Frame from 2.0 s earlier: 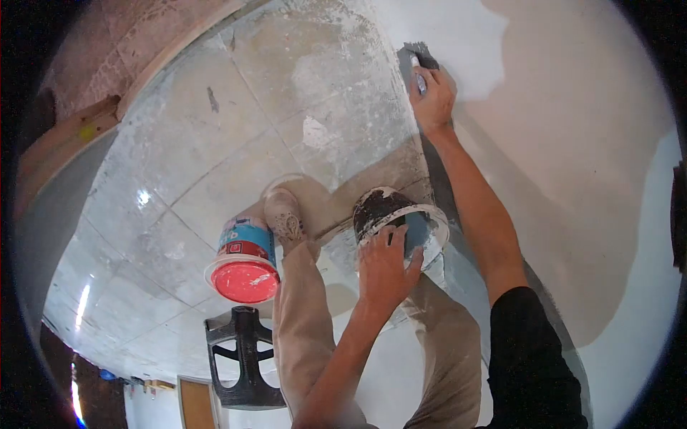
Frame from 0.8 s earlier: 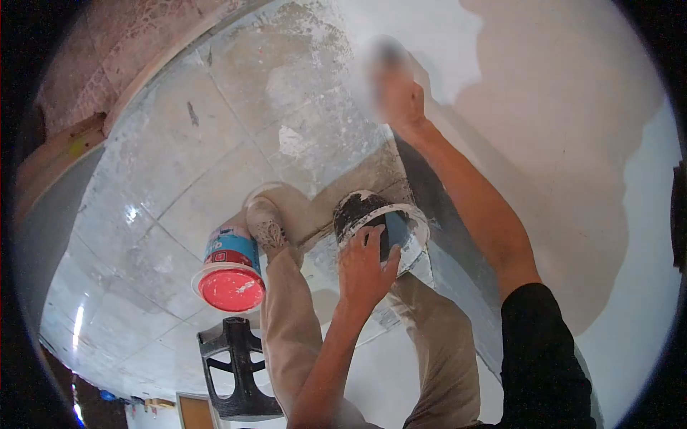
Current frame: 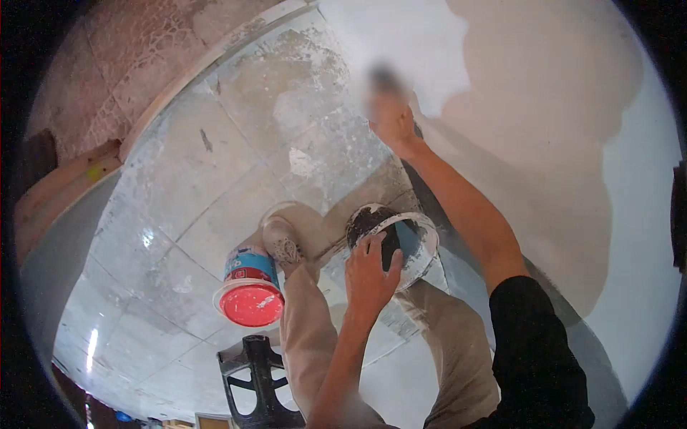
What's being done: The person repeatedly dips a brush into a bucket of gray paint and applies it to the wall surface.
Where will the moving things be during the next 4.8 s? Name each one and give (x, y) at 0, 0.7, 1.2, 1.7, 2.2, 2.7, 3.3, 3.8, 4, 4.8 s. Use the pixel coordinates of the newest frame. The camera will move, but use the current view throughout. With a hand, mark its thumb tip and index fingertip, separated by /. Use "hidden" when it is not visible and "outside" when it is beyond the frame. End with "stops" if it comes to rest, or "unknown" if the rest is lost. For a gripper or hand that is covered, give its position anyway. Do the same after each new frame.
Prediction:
paintbrush with white and blue handle: (382, 82) (399, 100) (399, 104) (394, 130) (390, 151) (414, 148) (425, 155) (422, 152) (394, 138) (392, 119)
left hand: (399, 254)/(382, 235) (409, 254)/(394, 235) (411, 260)/(396, 241) unknown
right hand: (374, 115)/(365, 100) (396, 121)/(393, 108) (394, 128)/(389, 116) (394, 156)/(389, 137) (393, 167)/(388, 160) (416, 162)/(412, 154) (425, 167)/(423, 159) (426, 163)/(424, 156) (400, 150)/(397, 143) (396, 129)/(395, 121)

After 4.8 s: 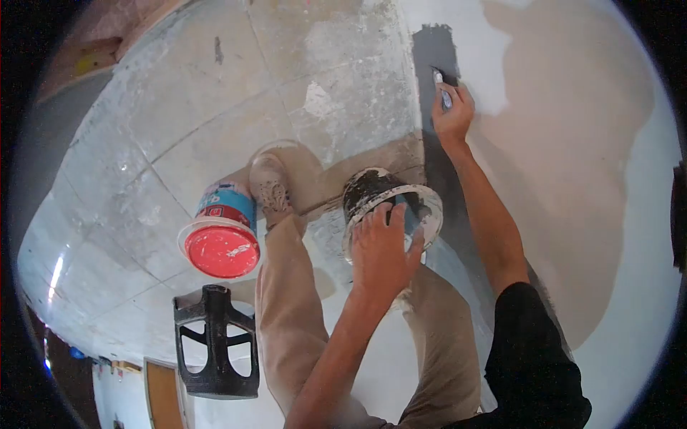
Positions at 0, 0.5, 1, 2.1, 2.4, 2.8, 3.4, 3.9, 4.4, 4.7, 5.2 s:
paintbrush with white and blue handle: (439, 82) (427, 62) (426, 72) (441, 118) (459, 140) (481, 165) (411, 245) (376, 211) (396, 204) (386, 211) (419, 219)
left hand: (417, 232)/(400, 206) (424, 226)/(408, 201) (426, 226)/(409, 201) (424, 238)/(408, 214) (426, 251)/(414, 228) (425, 261)/(417, 244) (373, 272)/(347, 253) (377, 268)/(350, 252) (379, 268)/(363, 251) (381, 269)/(371, 252) (391, 271)/(380, 254)
right hand: (440, 93)/(441, 85) (427, 75)/(428, 64) (428, 84)/(426, 75) (441, 129)/(441, 119) (457, 156)/(458, 147) (475, 176)/(480, 167) (413, 260)/(414, 252) (375, 225)/(375, 211) (399, 207)/(397, 203) (386, 223)/(386, 215) (438, 234)/(432, 225)

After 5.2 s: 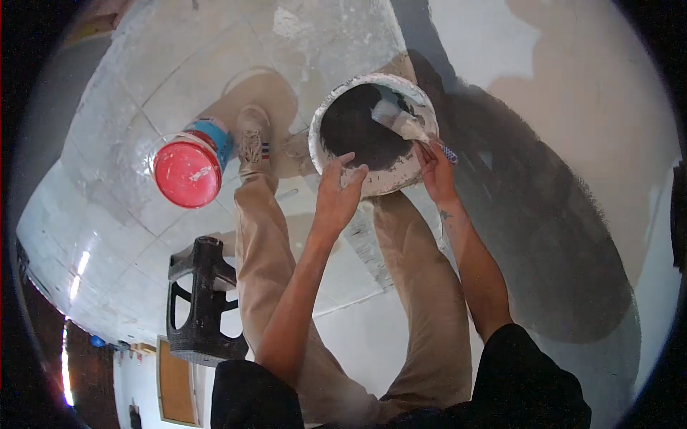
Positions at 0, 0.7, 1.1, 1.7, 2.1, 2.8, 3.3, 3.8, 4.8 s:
paintbrush with white and blue handle: (406, 125) (385, 131) (399, 125) (399, 132) (454, 105) outside outside outside outside
left hand: (361, 169)/(350, 154) (390, 192)/(374, 164) (367, 179)/(354, 154) (361, 162)/(349, 137) (354, 132)/(340, 109) (361, 74)/(344, 56) (353, 51)/(336, 41) (351, 41)/(333, 36) (351, 38)/(333, 29)
right hand: (432, 141)/(425, 134) (390, 140)/(394, 135) (425, 132)/(415, 127) (412, 137)/(412, 132) (483, 131)/(479, 121) outside outside outside outside

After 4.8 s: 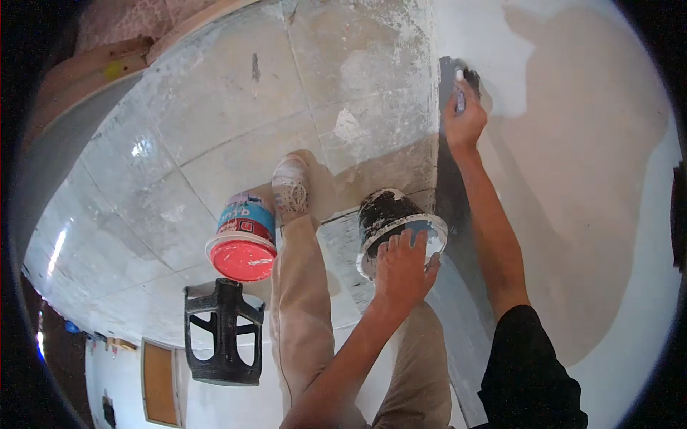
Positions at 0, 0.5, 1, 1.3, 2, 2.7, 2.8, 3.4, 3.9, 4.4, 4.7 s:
paintbrush with white and blue handle: (460, 83) (471, 78) (474, 82) (465, 106) (448, 81) (448, 86) (447, 83) (475, 75) (479, 80) (481, 68) (465, 66)
right hand: (453, 93)/(458, 80) (466, 92)/(469, 78) (470, 91)/(474, 83) (471, 112)/(481, 116) (445, 90)/(447, 79) (442, 96)/(449, 77) (447, 87)/(449, 73) (470, 86)/(473, 77) (473, 93)/(477, 84) (469, 87)/(477, 73) (458, 80)/(462, 68)

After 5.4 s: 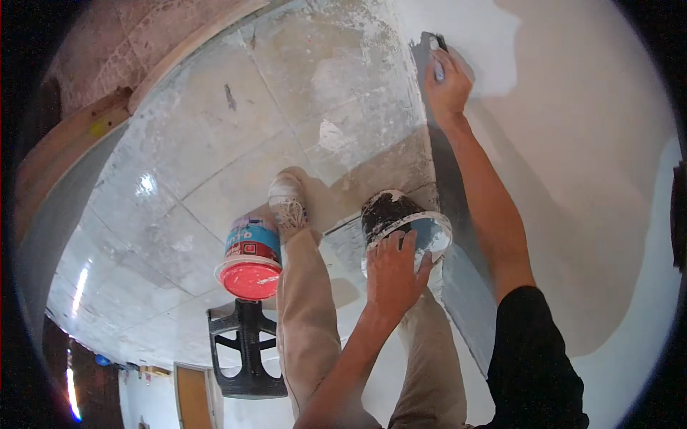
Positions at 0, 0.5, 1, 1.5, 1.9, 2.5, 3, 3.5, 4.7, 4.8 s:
paintbrush with white and blue handle: (435, 50) (429, 43) (428, 48) (435, 58) (428, 76) (440, 70) (443, 97) (464, 258) (418, 232) (418, 236)
left hand: (426, 256)/(411, 233) (428, 257)/(412, 233) (425, 258)/(409, 234) (424, 259)/(409, 235) (422, 260)/(407, 237) (422, 268)/(409, 245) (421, 278)/(410, 258) (418, 291)/(409, 276) stops
right hand: (430, 63)/(435, 50) (428, 52)/(430, 42) (424, 60)/(426, 49) (434, 67)/(437, 57) (424, 84)/(426, 75) (433, 83)/(437, 71) (439, 100)/(442, 91) (468, 268)/(469, 260) (420, 242)/(421, 234) (420, 254)/(421, 246)

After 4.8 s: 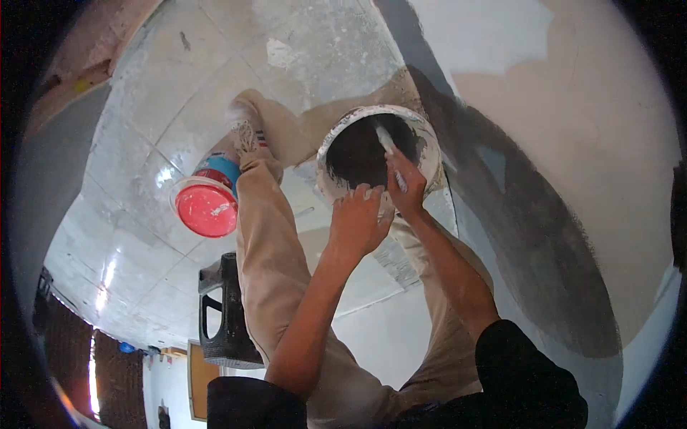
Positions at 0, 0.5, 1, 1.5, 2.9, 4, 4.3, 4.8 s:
paintbrush with white and blue handle: (385, 140) (405, 152) outside outside outside outside outside outside
left hand: (389, 210)/(377, 188) (382, 210)/(372, 184) (354, 167)/(341, 133) (350, 145)/(337, 117) (355, 131)/(340, 106) (316, 122)/(304, 108) (252, 125)/(242, 98) (218, 174)/(220, 142)
right hand: (391, 165)/(391, 154) (433, 167)/(430, 159) outside outside outside outside outside outside

